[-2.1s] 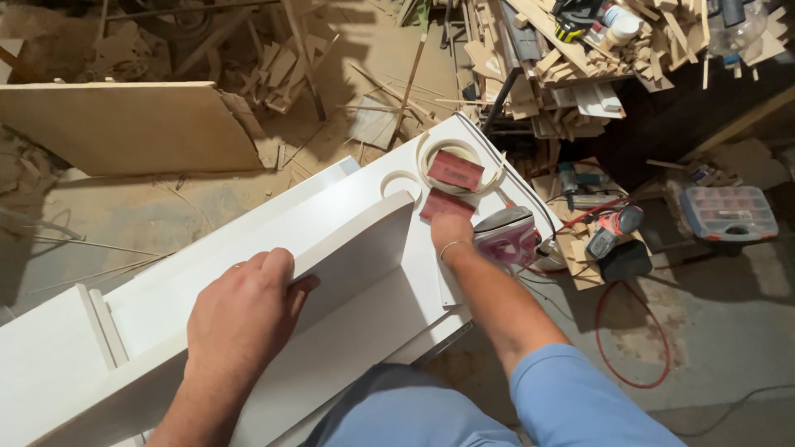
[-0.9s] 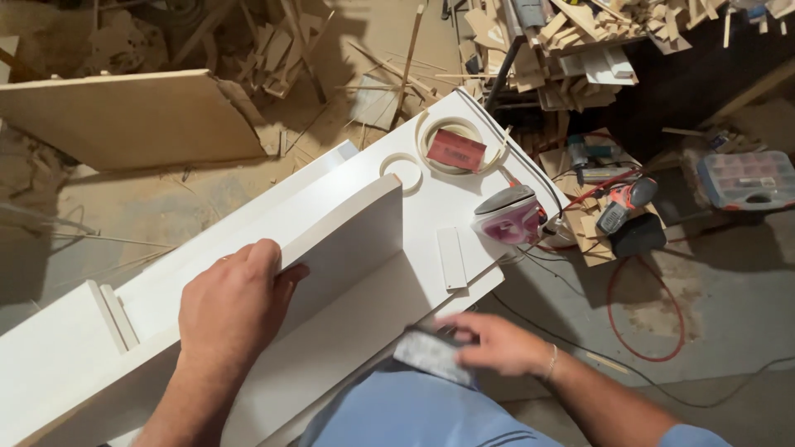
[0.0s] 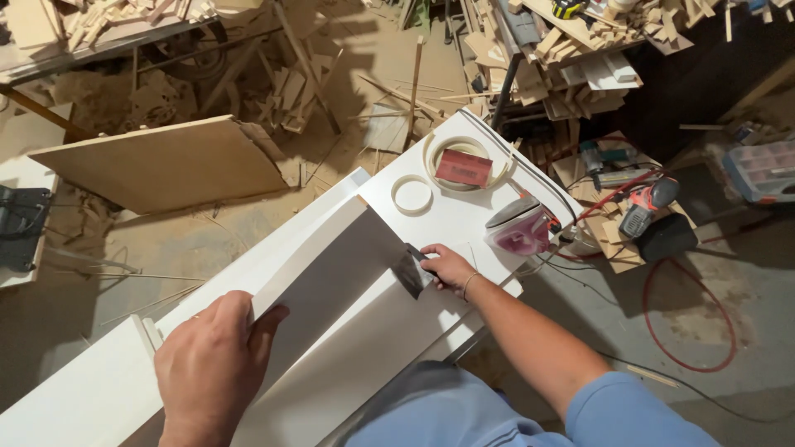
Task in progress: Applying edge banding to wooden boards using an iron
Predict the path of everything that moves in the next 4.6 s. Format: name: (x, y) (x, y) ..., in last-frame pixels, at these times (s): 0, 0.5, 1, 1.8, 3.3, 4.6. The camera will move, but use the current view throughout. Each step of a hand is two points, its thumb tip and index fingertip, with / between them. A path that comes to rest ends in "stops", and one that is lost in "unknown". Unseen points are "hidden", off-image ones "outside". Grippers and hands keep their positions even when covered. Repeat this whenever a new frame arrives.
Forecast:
white board with a rounded corner: (273, 317) (283, 318) (287, 310) (236, 345) (247, 342) (217, 369)
left hand: (278, 310)/(236, 334) (301, 294)/(260, 315) (324, 277)/(295, 281) (317, 278)/(289, 272) (229, 330)/(227, 341) outside
right hand: (423, 263)/(421, 254) (439, 260)/(431, 251) (419, 281)/(433, 266) (379, 300)/(383, 297) (403, 195)/(397, 189) (295, 313)/(284, 275)

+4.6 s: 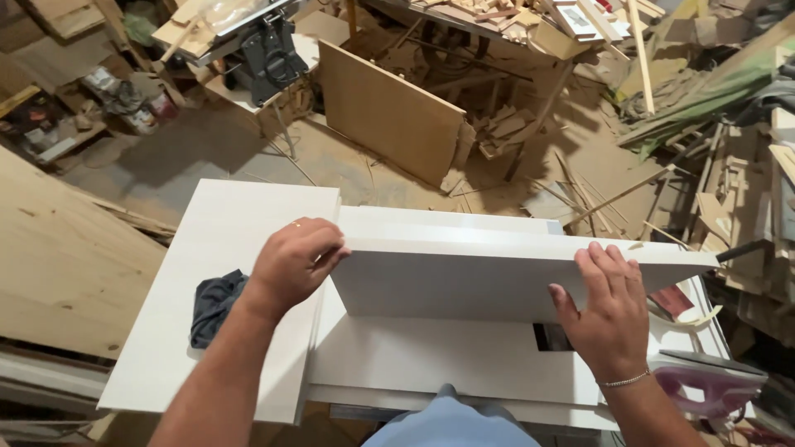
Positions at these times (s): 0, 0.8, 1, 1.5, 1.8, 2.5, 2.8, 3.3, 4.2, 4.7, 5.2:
dark grey cloth: (216, 307) (227, 307) (233, 309) (221, 263) (191, 252) (403, 105) (465, 191) (469, 196) (535, 159) (577, 157) (557, 200)
left hand: (345, 246)/(336, 253) (296, 276)/(267, 281) (272, 285)/(269, 289) (188, 189)/(179, 196) (93, 179)/(101, 180) (395, 77)/(414, 73) (479, 166)/(478, 177) (487, 182)/(488, 193) (472, 169)/(474, 170) (463, 201)/(480, 194) (453, 167)/(459, 163)
right hand: (554, 285)/(579, 254) (551, 279)/(567, 249) (551, 279)/(570, 248) (549, 283)/(567, 254) (548, 285)/(566, 254) (548, 283)/(566, 247) (546, 287)/(563, 245) (532, 254)/(549, 204) (647, 83)/(635, 67) outside/(792, 32) outside

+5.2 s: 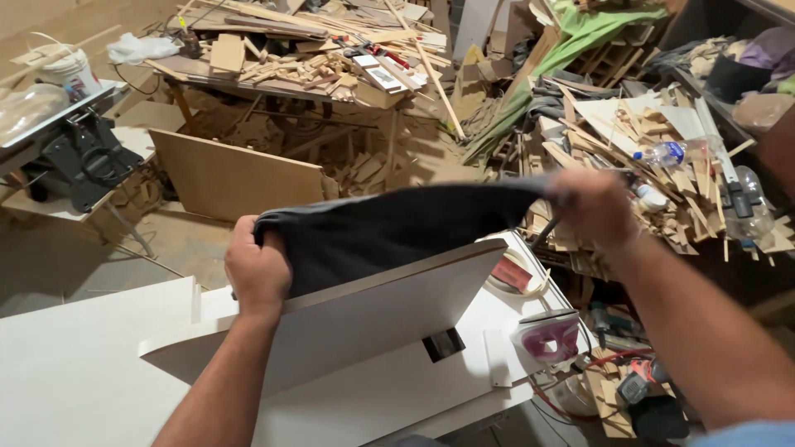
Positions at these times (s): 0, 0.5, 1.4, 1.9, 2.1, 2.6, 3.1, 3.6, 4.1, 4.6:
white board with a rounded corner: (342, 320) (342, 328) (334, 338) (344, 334) (343, 339) (344, 343) (342, 331) (348, 318) (338, 327) (341, 338)
dark grey cloth: (391, 230) (388, 266) (367, 286) (318, 337) (325, 346) (325, 358) (355, 339) (335, 333) (363, 320) (352, 329)
left hand: (267, 231)/(274, 226) (285, 228)/(284, 242) (220, 283)/(204, 298) (124, 407)/(117, 400) (117, 372)/(147, 357) (103, 382)/(101, 394) (221, 343)/(213, 337) (213, 344)/(208, 331) (167, 366)/(157, 363) (162, 370)/(156, 367)
right hand: (538, 201)/(543, 195) (487, 264)/(492, 260) (432, 295)/(441, 251) (432, 297)/(443, 257) (429, 298)/(439, 256) (436, 294)/(441, 256) (494, 262)/(504, 228) (509, 259)/(502, 228) (497, 261)/(490, 250) (497, 265)/(489, 255)

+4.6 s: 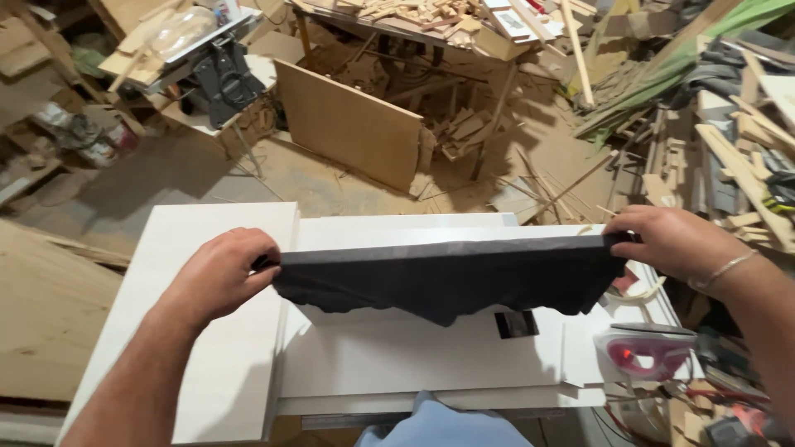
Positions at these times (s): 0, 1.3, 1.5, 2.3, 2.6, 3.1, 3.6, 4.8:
white board with a rounded corner: (429, 286) (426, 286) (425, 288) (466, 285) (475, 286) (482, 273) (498, 270) (454, 287)
dark grey cloth: (441, 279) (441, 277) (441, 272) (420, 268) (436, 270) (486, 275) (515, 258) (456, 280)
pink clothes iron: (646, 351) (646, 351) (646, 351) (646, 351) (646, 351) (646, 351) (646, 351) (663, 233)
left hand: (274, 271)/(269, 268) (263, 263)/(260, 258) (267, 268)/(260, 261) (512, 246)/(509, 243) (517, 246)/(522, 243) (515, 248)/(524, 242) (519, 246)/(526, 237) (523, 246)/(516, 224)
right hand: (616, 253)/(607, 240) (620, 251)/(617, 237) (617, 247)/(606, 231) (617, 242)/(611, 228) (618, 245)/(611, 228) (580, 272)/(595, 224) (708, 377)/(710, 358) (669, 226)/(698, 213)

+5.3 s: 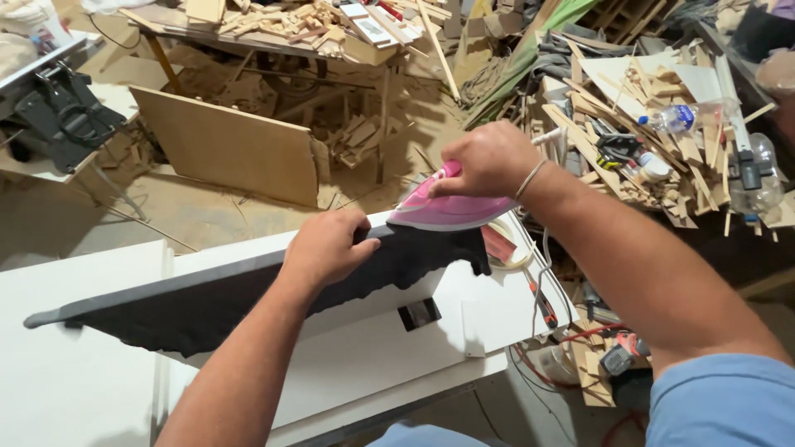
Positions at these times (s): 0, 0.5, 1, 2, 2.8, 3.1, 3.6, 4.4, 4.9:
white board with a rounded corner: (292, 310) (304, 305) (312, 304) (304, 315) (278, 308) (278, 301) (272, 309) (265, 323) (269, 324)
dark grey cloth: (267, 288) (283, 288) (297, 286) (288, 294) (279, 288) (279, 286) (272, 290) (265, 306) (269, 308)
pink clothes iron: (453, 202) (441, 210) (449, 206) (438, 208) (438, 203) (442, 201) (444, 202) (348, 222) (349, 226)
left hand: (374, 245)/(366, 231) (379, 245)/(369, 234) (378, 241)/(369, 229) (306, 264)/(295, 256) (301, 256)/(275, 258) (299, 257)/(272, 262) (297, 262)/(287, 252) (300, 282)/(278, 187) (303, 279)/(280, 189)
right hand: (430, 192)/(462, 174) (424, 185)/(457, 176) (432, 186)/(464, 181) (415, 180)/(450, 179) (411, 171)/(449, 172) (415, 172)/(452, 173) (418, 178)/(454, 175) (305, 199)/(350, 188) (305, 202)/(351, 192)

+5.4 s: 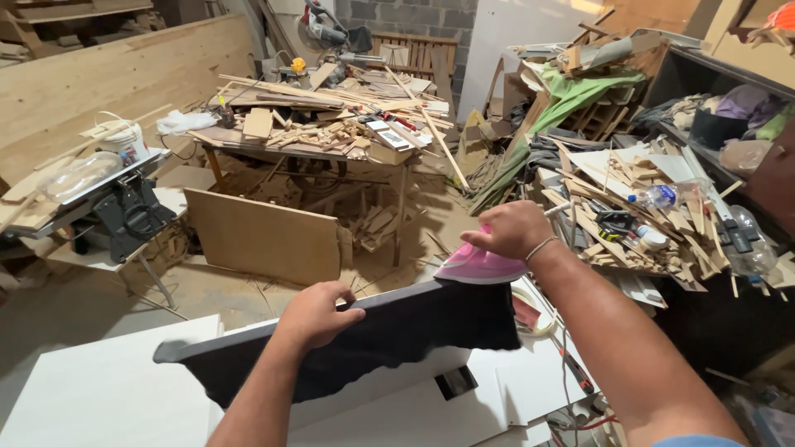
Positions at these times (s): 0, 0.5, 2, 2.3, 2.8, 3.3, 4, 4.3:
pink clothes iron: (482, 262) (487, 262) (486, 263) (485, 263) (459, 271) (438, 274) stops
right hand: (465, 239)/(491, 235) (470, 237)/(495, 234) (470, 238)/(498, 235) (471, 239)/(498, 235) (440, 248)/(468, 243) (419, 250)/(444, 244) stops

